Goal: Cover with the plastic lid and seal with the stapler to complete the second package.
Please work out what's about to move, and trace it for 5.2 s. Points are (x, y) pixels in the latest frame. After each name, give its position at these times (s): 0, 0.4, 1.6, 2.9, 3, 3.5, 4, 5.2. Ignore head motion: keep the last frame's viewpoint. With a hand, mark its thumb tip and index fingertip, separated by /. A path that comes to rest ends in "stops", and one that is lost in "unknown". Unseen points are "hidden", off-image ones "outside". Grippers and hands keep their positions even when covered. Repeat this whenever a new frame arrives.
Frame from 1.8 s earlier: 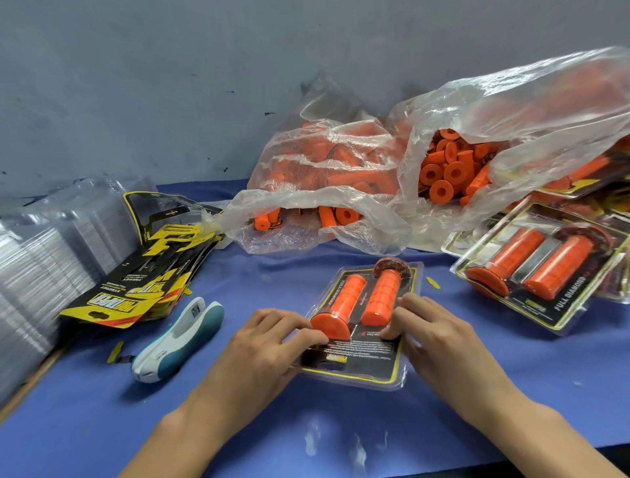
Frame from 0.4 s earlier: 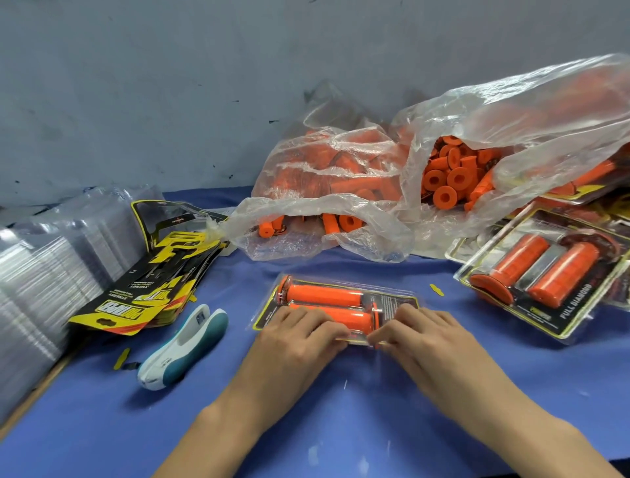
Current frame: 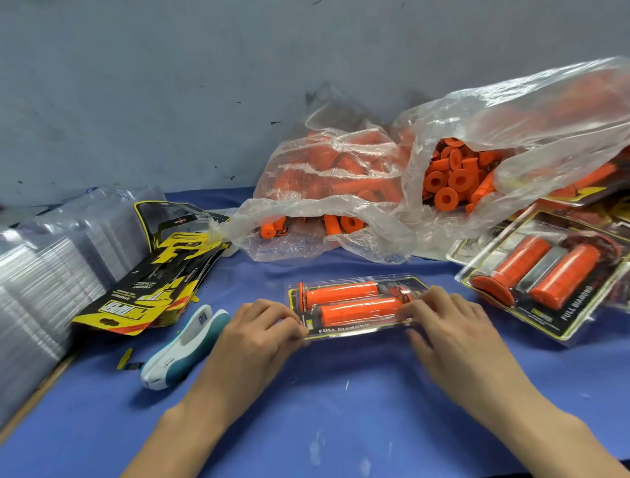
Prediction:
blister package with two orange grips: (356, 306) (376, 309) (340, 308) (333, 317) (334, 316) (320, 310) (319, 312) (311, 314)
left hand: (304, 333)/(298, 335) (325, 348)/(312, 352) (294, 335)/(293, 335) (263, 313)/(263, 326) (262, 306)/(263, 317) (353, 353)/(359, 341) (351, 359)/(355, 357) (335, 355)/(342, 352)
right hand: (415, 338)/(407, 324) (339, 353)/(340, 355) (404, 336)/(407, 342) (406, 341)/(408, 346) (402, 342)/(405, 348) (374, 345)/(372, 345) (373, 354)/(376, 361) (375, 298)/(365, 268)

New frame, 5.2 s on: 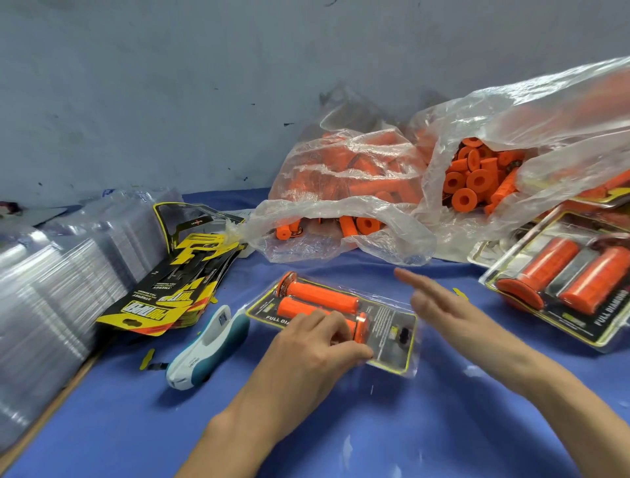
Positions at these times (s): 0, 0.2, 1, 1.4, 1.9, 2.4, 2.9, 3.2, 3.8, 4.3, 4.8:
blister package with two orange grips: (335, 317) (339, 326) (345, 327) (342, 322) (346, 319) stops
teal and white stapler: (208, 348) (208, 348) (208, 348) (208, 348) (208, 348) (208, 348) (208, 348) (208, 348) (249, 376) (337, 400) (352, 401)
left hand: (360, 359)/(367, 356) (356, 372)/(371, 369) (334, 371)/(353, 368) (333, 367)/(351, 363) (341, 366)/(359, 359) (347, 366)/(360, 361) (356, 358)/(352, 361) (340, 351)/(332, 341) (281, 341)/(280, 361) (364, 346)/(379, 393) (375, 346)/(388, 398)
right hand: (404, 302)/(390, 271) (377, 290)/(386, 288) (390, 308)/(378, 307) (412, 324)/(400, 322) (419, 291)/(404, 306) (413, 297)/(405, 292) (362, 399)/(358, 353) (368, 371)/(367, 368) (378, 386)/(382, 379) (381, 374)/(393, 378) (378, 387)/(365, 342)

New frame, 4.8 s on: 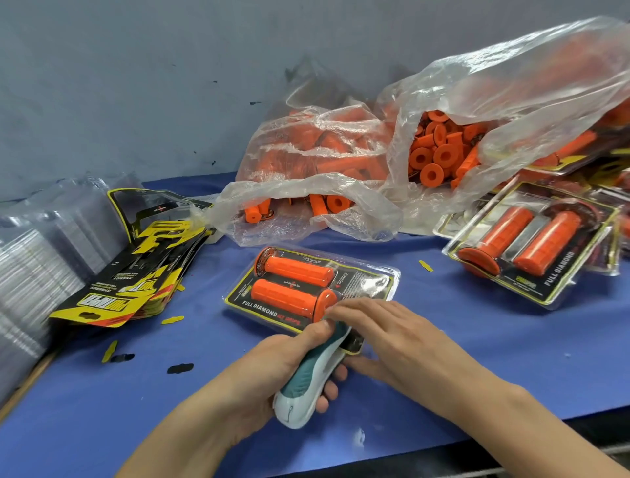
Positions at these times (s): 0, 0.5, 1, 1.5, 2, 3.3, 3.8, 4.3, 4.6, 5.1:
blister package with two orange grips: (311, 293) (316, 293) (283, 300) (299, 304) (292, 311) (311, 285) (310, 287) (308, 285) (308, 280) (316, 283)
teal and white stapler: (312, 373) (308, 372) (202, 378) (164, 365) (182, 330) (182, 330) (182, 330) (182, 330) (182, 330) (194, 311)
left hand: (337, 318)/(352, 368) (334, 324)/(343, 372) (237, 351)/(221, 397) (205, 333)/(186, 379) (248, 285)/(241, 268) (319, 351)/(300, 348) (306, 369)/(291, 327) (305, 344)/(294, 342) (288, 351)/(292, 342) (213, 311)/(188, 307)
right hand: (345, 358)/(330, 316) (337, 359)/(327, 315) (356, 271)/(356, 277) (343, 303)/(344, 322) (326, 315)/(331, 337) (323, 353)/(314, 343) (320, 347)/(322, 336) (316, 344)/(316, 337) (311, 327)/(310, 326) (302, 323)/(297, 320)

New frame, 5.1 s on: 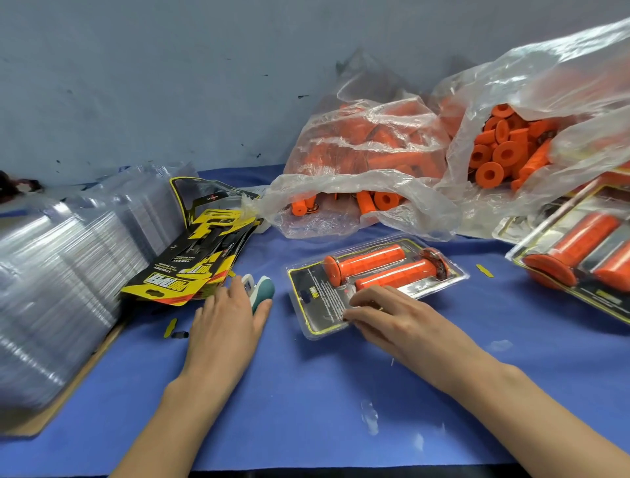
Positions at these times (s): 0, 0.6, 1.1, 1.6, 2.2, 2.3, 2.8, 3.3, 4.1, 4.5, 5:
blister package with two orange grips: (372, 280) (383, 271) (388, 272) (388, 278) (394, 279) (399, 279) (405, 267) (379, 265) (391, 300) (401, 305) (424, 269)
teal and white stapler: (248, 298) (272, 356) (310, 335) (316, 331) (319, 333) (299, 342) (221, 321) stops
left hand: (265, 299)/(241, 293) (296, 310)/(316, 336) (322, 289)/(340, 315) (330, 288)/(346, 315) (333, 286)/(351, 320) (323, 298)/(328, 338) (265, 271)/(243, 245) (307, 214)/(324, 221) (329, 219)/(340, 231) (343, 227)/(350, 239) (362, 246)/(386, 292)
right hand: (356, 319)/(351, 315) (352, 296)/(351, 297) (351, 304)/(349, 305) (348, 317)/(343, 296) (350, 318)/(332, 278) (354, 315)/(339, 276) (351, 269)/(355, 276) (414, 183)/(388, 201) (410, 215)/(389, 232) (415, 217)/(397, 233) (475, 202)/(452, 214)

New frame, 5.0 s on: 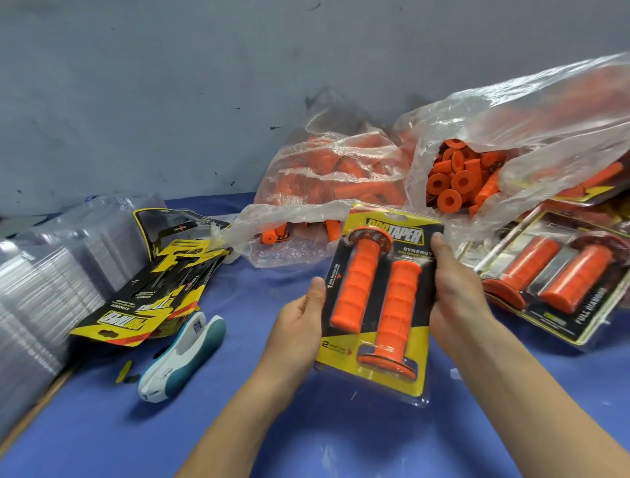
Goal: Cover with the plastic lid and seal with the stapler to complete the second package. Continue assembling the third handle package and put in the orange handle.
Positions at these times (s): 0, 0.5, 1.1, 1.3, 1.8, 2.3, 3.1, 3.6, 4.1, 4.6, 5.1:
blister package with two orange grips: (379, 301) (369, 264) outside outside outside outside hidden hidden hidden hidden hidden
left hand: (321, 278)/(346, 323) (309, 268)/(342, 271) (543, 225)/(574, 245) outside outside outside (272, 301)/(279, 297) unknown
right hand: (428, 231)/(409, 243) (422, 255)/(392, 260) outside outside outside outside (284, 312)/(272, 312) outside outside outside outside

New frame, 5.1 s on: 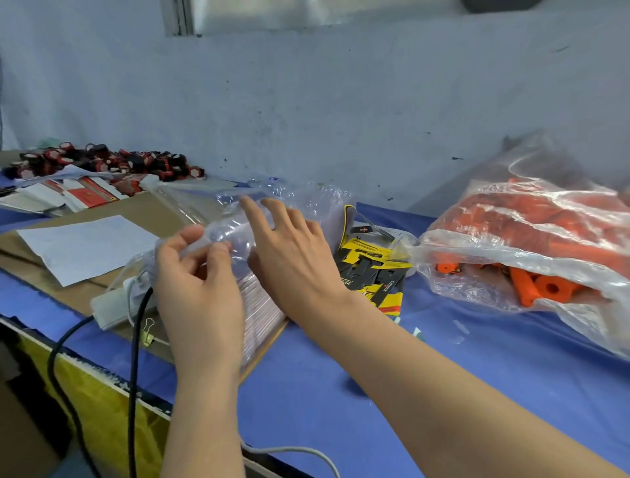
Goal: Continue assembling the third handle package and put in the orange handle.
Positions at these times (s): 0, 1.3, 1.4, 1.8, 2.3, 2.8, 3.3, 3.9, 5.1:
clear plastic clamshell: (236, 219) (570, 286) (585, 309) outside outside (607, 407) outside outside (611, 392)
left hand: (215, 238)/(202, 224) (429, 277)/(420, 275) (435, 297)/(414, 277) (475, 347)/(477, 356) (450, 364)/(448, 377) (454, 370)/(448, 376) (469, 342)/(463, 322) (497, 292)/(519, 312) (455, 339)/(464, 339)
right hand: (257, 251)/(246, 191) outside outside outside outside (592, 390)/(577, 348) (611, 433)/(588, 378) outside (629, 474)/outside

